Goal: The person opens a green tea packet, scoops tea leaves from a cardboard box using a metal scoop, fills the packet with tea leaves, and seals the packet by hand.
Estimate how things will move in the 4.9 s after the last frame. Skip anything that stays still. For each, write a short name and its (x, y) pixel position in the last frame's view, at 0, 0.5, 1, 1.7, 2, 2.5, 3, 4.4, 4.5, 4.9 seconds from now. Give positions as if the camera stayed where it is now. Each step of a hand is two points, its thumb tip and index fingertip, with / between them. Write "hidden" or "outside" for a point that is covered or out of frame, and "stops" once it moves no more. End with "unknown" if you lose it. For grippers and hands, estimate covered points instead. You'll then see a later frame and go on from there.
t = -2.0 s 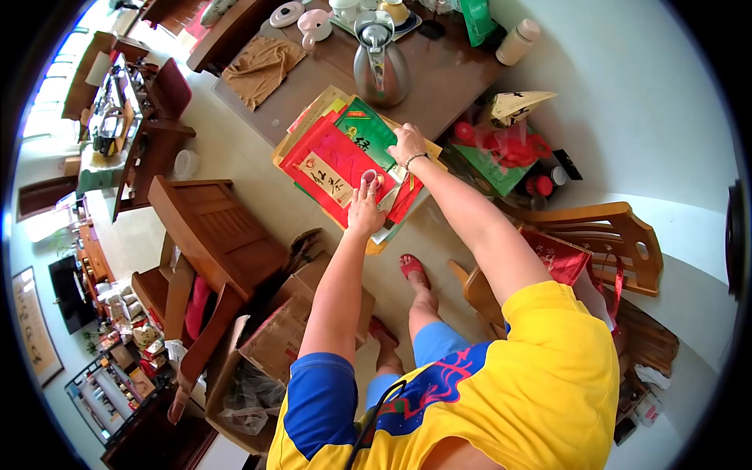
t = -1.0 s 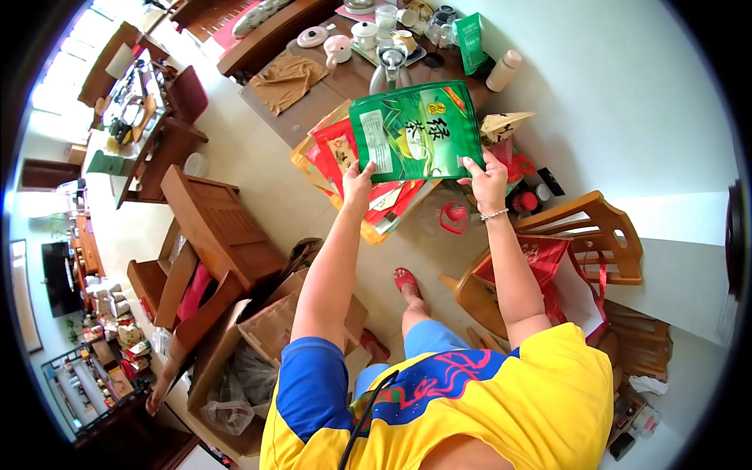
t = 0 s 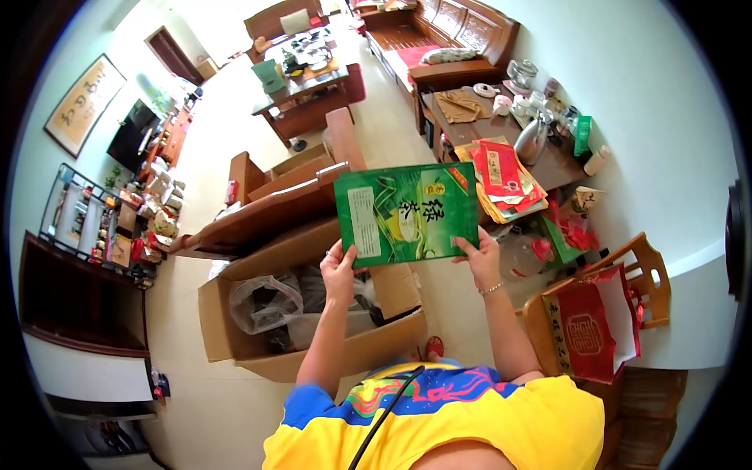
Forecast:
stack of green tea packets: (408, 213) (430, 255) (435, 337) (421, 405) outside outside hidden outside outside outside
left hand: (355, 244)/(355, 233) (363, 266)/(368, 258) (362, 300)/(374, 292) (385, 271)/(407, 282) (297, 400)/(319, 420) outside unknown
right hand: (460, 237)/(460, 226) (464, 304)/(468, 295) (419, 412)/(432, 405) (264, 427)/(281, 443) (168, 453)/outside outside unknown

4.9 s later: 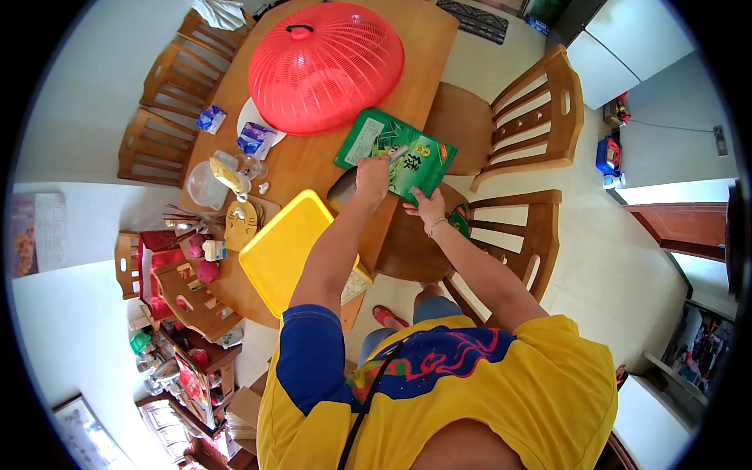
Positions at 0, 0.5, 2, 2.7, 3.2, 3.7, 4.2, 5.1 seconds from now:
stack of green tea packets: (399, 155) (376, 159) stops
metal scoop: (349, 188) (363, 176) (279, 438) outside hidden hidden hidden hidden
left hand: (383, 168)/(385, 163) (402, 192)/(410, 183) (293, 436)/(286, 428) outside (328, 469)/(322, 467) (317, 467)/(316, 464) (254, 433)/(251, 428) (372, 287)/(372, 278)
right hand: (414, 188)/(419, 187) (395, 212)/(399, 222) (284, 419)/(290, 422) (308, 469)/(314, 469) (321, 469)/(324, 466) (316, 464)/(319, 462) (267, 433)/(269, 432) (394, 232)/(394, 230)

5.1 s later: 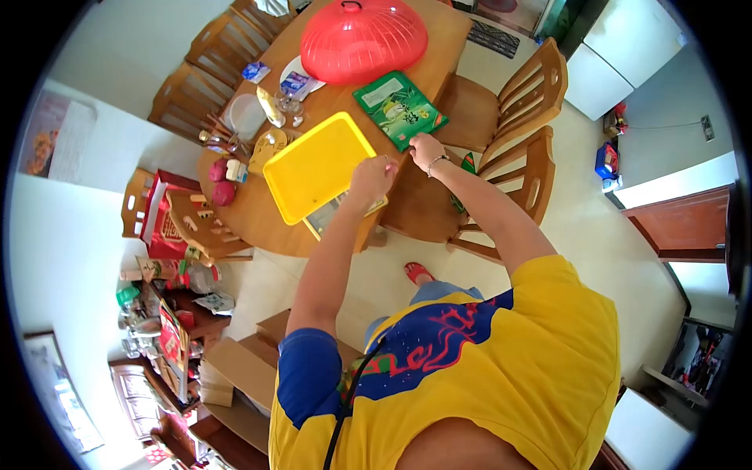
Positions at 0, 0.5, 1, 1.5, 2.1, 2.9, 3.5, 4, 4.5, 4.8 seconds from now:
green tea packet: hidden hidden hidden (387, 95) (249, 238) (244, 458) (243, 461) (273, 469) (289, 464) (257, 460)
left hand: (393, 168)/(394, 164) (403, 175)/(403, 171) (406, 168)/(406, 165) (389, 118)/(385, 112) (257, 273)/(247, 264) (257, 464)/(245, 459) (264, 465)/(263, 466) outside outside (275, 469)/(275, 469)
right hand: (413, 148)/(412, 147) (414, 142)/(410, 136) (400, 137)/(404, 135) (376, 100)/(381, 101) (238, 267)/(249, 260) (251, 468)/(252, 462) (252, 458)/(259, 449) outside/(274, 465) outside/(278, 469) (264, 466)/(268, 458)

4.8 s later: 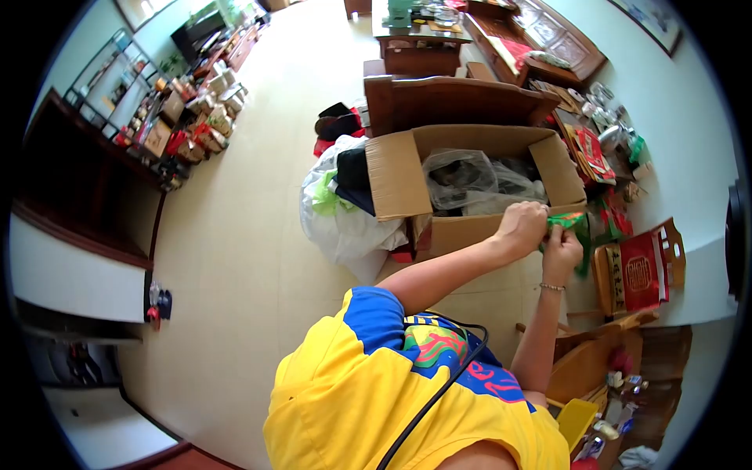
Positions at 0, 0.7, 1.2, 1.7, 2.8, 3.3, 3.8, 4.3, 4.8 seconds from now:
green tea packet: (569, 233) (585, 234) (592, 248) (566, 245) (622, 231) (624, 258) (619, 282) (605, 306) (621, 275)
left hand: (544, 225)/(540, 219) (555, 226)/(551, 217) (566, 228)/(562, 222) (569, 228)/(567, 222) (586, 317)/(589, 315) (629, 188)/(640, 173) (621, 219)/(632, 211) (615, 244)/(618, 238) (630, 210)/(637, 202)
right hand: (556, 221)/(552, 231) (592, 236)/(588, 255) (567, 251)/(573, 244) (565, 248)/(559, 252) unknown

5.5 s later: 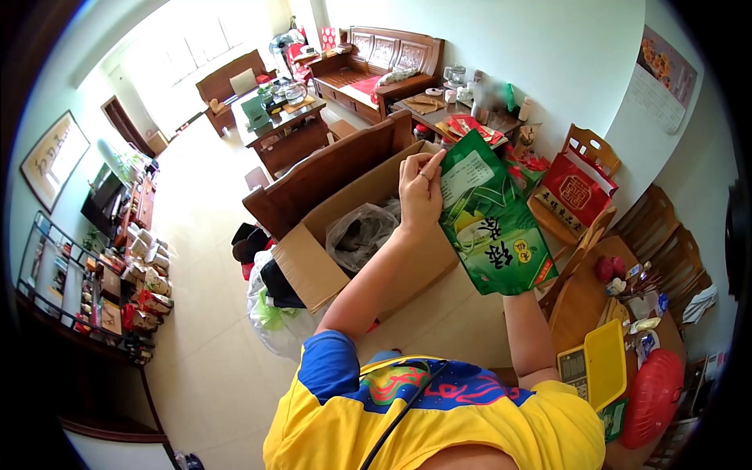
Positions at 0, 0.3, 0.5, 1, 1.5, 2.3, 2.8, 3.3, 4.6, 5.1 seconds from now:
green tea packet: (491, 216) (492, 223) (490, 233) (492, 243) (492, 247) (490, 240) (503, 229) (508, 231) (493, 229) (503, 232)
left hand: (438, 169)/(443, 151) (443, 177)/(445, 161) (442, 184)/(442, 170) (449, 194)/(451, 182) (451, 197)/(454, 184) (448, 191)/(444, 185) (437, 197)/(437, 195) (434, 211)/(436, 212) (512, 289)/(517, 284) (491, 260)/(518, 257)

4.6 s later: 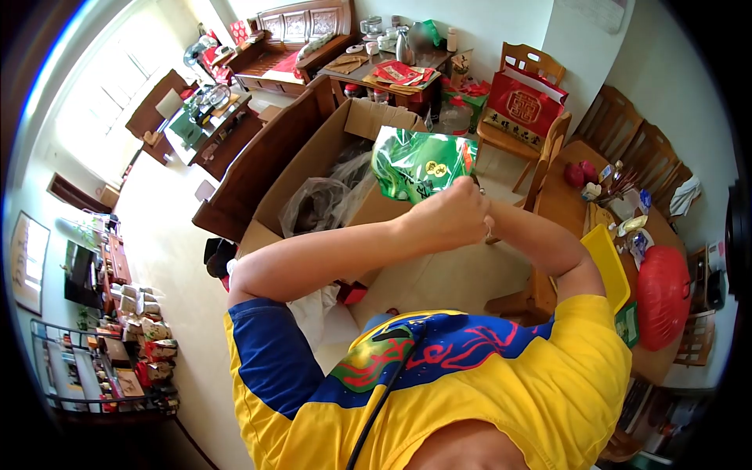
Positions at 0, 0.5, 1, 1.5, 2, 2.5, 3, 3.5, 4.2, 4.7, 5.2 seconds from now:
green tea packet: (423, 164) (436, 165) (435, 165) (429, 167) (431, 175) (433, 144) (364, 153) (286, 167) (258, 175) (282, 196) (274, 206)
left hand: (465, 222)/(469, 216) (433, 198)/(462, 186) (408, 186)/(419, 176) (450, 210)/(447, 203) (404, 191)/(410, 182) (386, 169)/(393, 159) (346, 171)/(343, 167) (277, 193)/(271, 184) (252, 190)/(245, 191) (277, 209)/(269, 212) (270, 219)/(265, 218)

